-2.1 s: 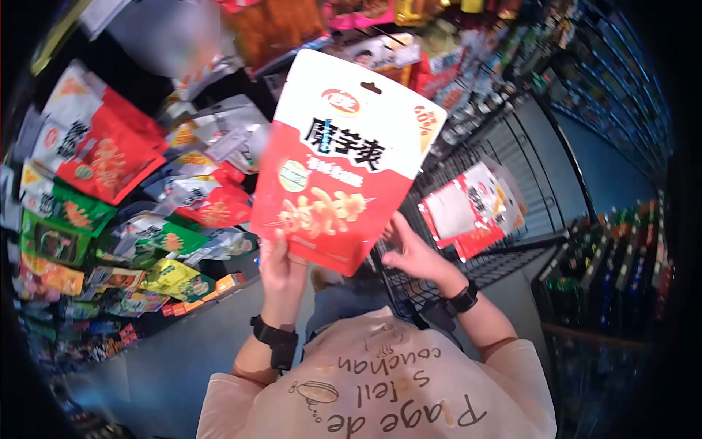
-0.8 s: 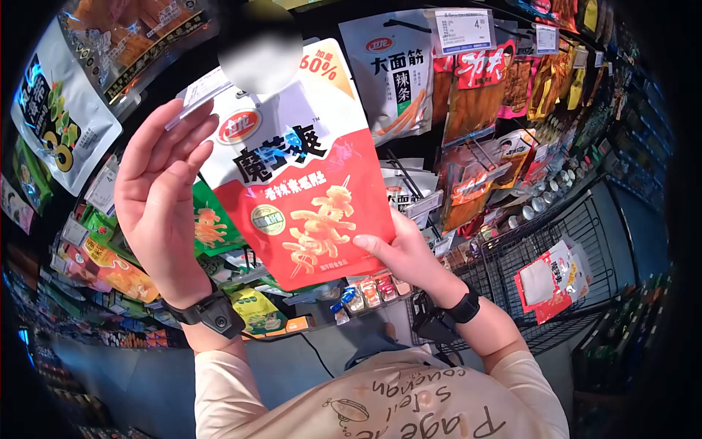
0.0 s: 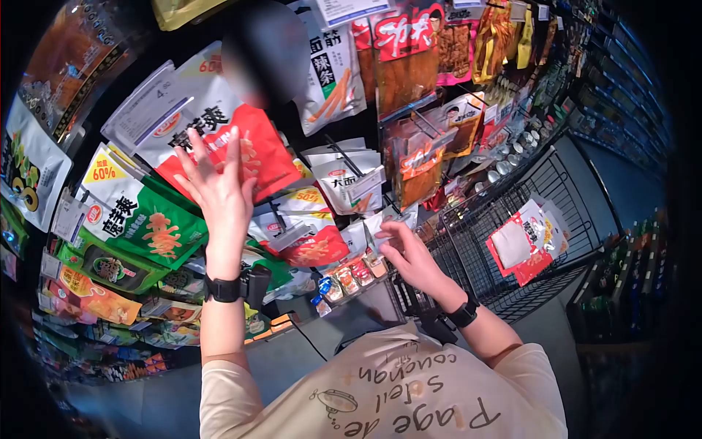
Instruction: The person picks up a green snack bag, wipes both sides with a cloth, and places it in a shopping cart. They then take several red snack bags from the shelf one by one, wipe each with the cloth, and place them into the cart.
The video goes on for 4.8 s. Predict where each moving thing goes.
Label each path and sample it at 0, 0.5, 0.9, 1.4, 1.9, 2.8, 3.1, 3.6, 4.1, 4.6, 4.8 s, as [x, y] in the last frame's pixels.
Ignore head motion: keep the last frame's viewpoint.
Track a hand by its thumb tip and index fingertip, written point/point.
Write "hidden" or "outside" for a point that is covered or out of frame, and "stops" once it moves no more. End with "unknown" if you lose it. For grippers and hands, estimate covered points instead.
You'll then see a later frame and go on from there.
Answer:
white cloth: [511, 244] [511, 244] [511, 244] [511, 244] [508, 245] [562, 254] [556, 264] [564, 261] [562, 259] [546, 261] [553, 264]
left hand: [245, 181]/[236, 130] [279, 159]/[273, 125] [478, 300]/[492, 278] [485, 317]/[496, 300] [526, 287]/[526, 271] [552, 279]/[535, 260] [543, 283]/[530, 265] [539, 281]/[525, 268] [532, 283]/[522, 276] [529, 273]/[521, 264] [548, 267]/[540, 261]
right hand: [381, 248]/[385, 229] [461, 280]/[464, 267] [527, 293]/[527, 287] [535, 255]/[540, 249] [513, 250]/[514, 246] [572, 233]/[563, 228] [569, 239]/[554, 239] [575, 235]/[575, 231] [574, 238]/[569, 229] [550, 244]/[547, 241] [546, 259]/[542, 257]

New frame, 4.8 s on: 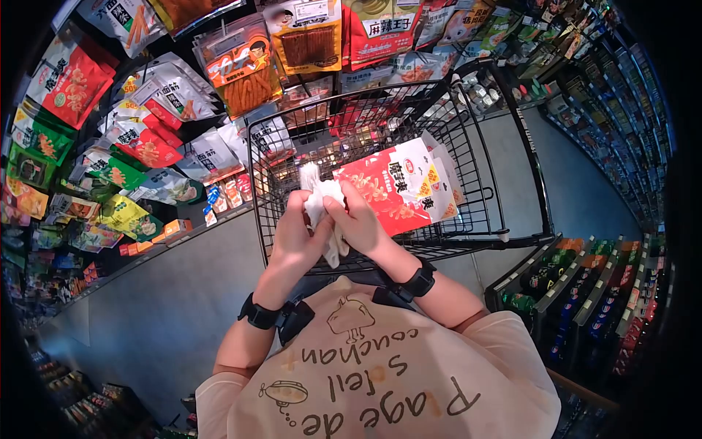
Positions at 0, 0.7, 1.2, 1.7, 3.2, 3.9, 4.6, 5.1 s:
white cloth: [324, 211] [344, 198] [408, 177] [407, 177] [387, 204] [289, 165] [294, 178] [264, 198]
red and white snack bag: [384, 181] [384, 181] [384, 181] [374, 179] [313, 202] [295, 194] [252, 231] [244, 238]
left hand: [327, 214]/[315, 200] [335, 216]/[337, 192] [308, 213]/[314, 203] [303, 217]/[312, 207] [289, 219]/[286, 191] [266, 208]/[269, 193] [249, 275]/[256, 260] [242, 277]/[242, 264]
right hand: [326, 200]/[329, 198] [345, 197]/[340, 180] [416, 171]/[418, 169] [411, 171]/[414, 168] [394, 177]/[382, 163] [297, 192]/[288, 161] [305, 206]/[295, 186] [277, 210]/[262, 200]

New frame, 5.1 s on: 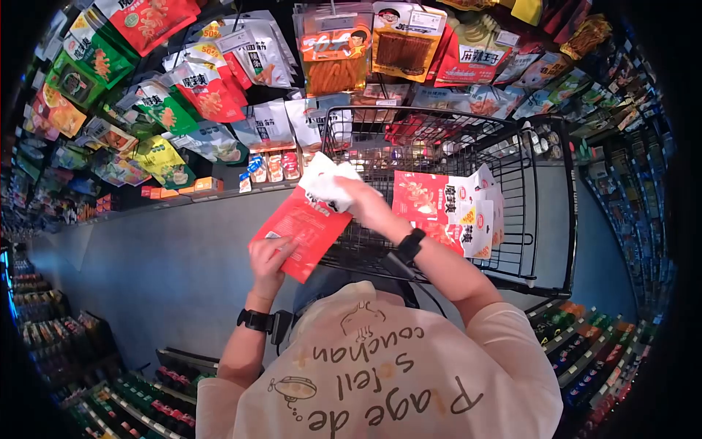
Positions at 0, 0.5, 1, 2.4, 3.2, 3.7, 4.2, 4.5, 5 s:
white cloth: [332, 184] [369, 203] [372, 210] stops
red and white snack bag: [307, 219] [264, 161] [229, 84] [137, 19] [145, 8] stops
red and white snack bag: [435, 198] [435, 198] [435, 198] [435, 198] [435, 198] [425, 195] [432, 185] [406, 178] [301, 190]
left hand: [288, 256]/[295, 244] [232, 222]/[227, 203] [211, 169]/[220, 147] unknown
right hand: [341, 200]/[328, 186] [369, 231]/[360, 207] [244, 163]/[265, 114] [149, 34]/[164, 15] [369, 175]/[374, 172] [435, 195]/[442, 177] [442, 175]/[443, 173] [430, 161]/[430, 156] [374, 192]/[372, 188]

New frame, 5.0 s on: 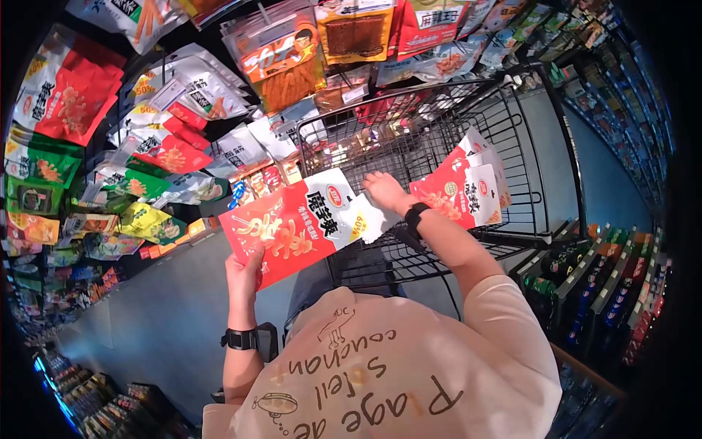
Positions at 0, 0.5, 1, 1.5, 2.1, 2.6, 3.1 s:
white cloth: [380, 219] [387, 215] [314, 194] [348, 214] [300, 233] [384, 179] [367, 241]
red and white snack bag: [298, 225] [302, 224] [297, 222] [292, 197] [315, 230] [273, 202] [237, 166]
left hand: [260, 247]/[261, 243] [270, 244]/[271, 243] [270, 233]/[277, 231] [258, 226]/[263, 219] [279, 270]/[287, 261] [222, 246]/[224, 237] [237, 249]/[235, 227]
right hand: [370, 192]/[366, 188] [383, 202]/[385, 195] [314, 221]/[302, 195] [363, 225]/[353, 207] [322, 253]/[296, 240] [401, 196]/[388, 176] [288, 253]/[281, 205]

